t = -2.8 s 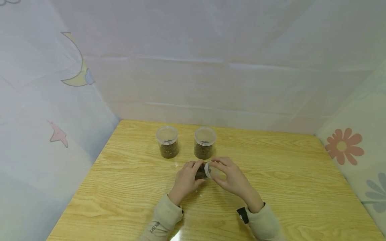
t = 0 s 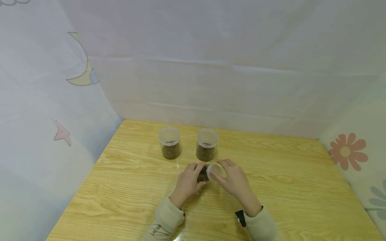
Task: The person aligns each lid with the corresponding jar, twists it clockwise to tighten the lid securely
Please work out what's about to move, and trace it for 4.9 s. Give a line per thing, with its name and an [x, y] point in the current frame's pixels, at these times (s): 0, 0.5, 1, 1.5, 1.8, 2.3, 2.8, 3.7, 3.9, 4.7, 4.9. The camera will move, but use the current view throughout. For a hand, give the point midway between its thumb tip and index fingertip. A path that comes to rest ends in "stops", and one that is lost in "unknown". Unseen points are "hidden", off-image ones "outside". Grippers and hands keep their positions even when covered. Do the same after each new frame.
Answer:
right hand: [217, 169] [213, 176] [213, 174] stops

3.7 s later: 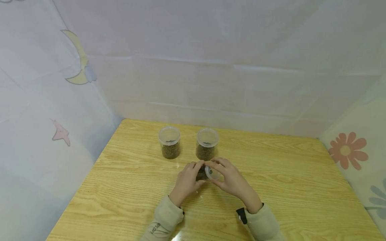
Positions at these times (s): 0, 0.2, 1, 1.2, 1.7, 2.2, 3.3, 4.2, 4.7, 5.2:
small clear jar with dark contents: [203, 173] [203, 173] [203, 173] [203, 172] [203, 172] [207, 171] [209, 170] [223, 165] [232, 160] [238, 158]
small clear plastic lid: [213, 171] [213, 171] [213, 171] [212, 170] [213, 170] [213, 167] [212, 164] [226, 159] [235, 154] [241, 152]
left hand: [209, 173] [209, 173] [209, 173] [209, 173] [210, 173] [212, 173] [215, 172] [229, 166] [237, 161] [244, 158]
right hand: [212, 174] [212, 174] [213, 173] [212, 173] [214, 173] [224, 172] [247, 184] [253, 189] [255, 189] [257, 190]

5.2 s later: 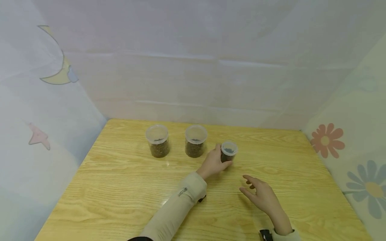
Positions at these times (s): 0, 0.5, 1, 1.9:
small clear jar with dark contents: [227, 154] [233, 148] stops
small clear plastic lid: [229, 148] [235, 142] [236, 140] [236, 138]
left hand: [232, 154] [238, 148] [238, 145] [231, 147]

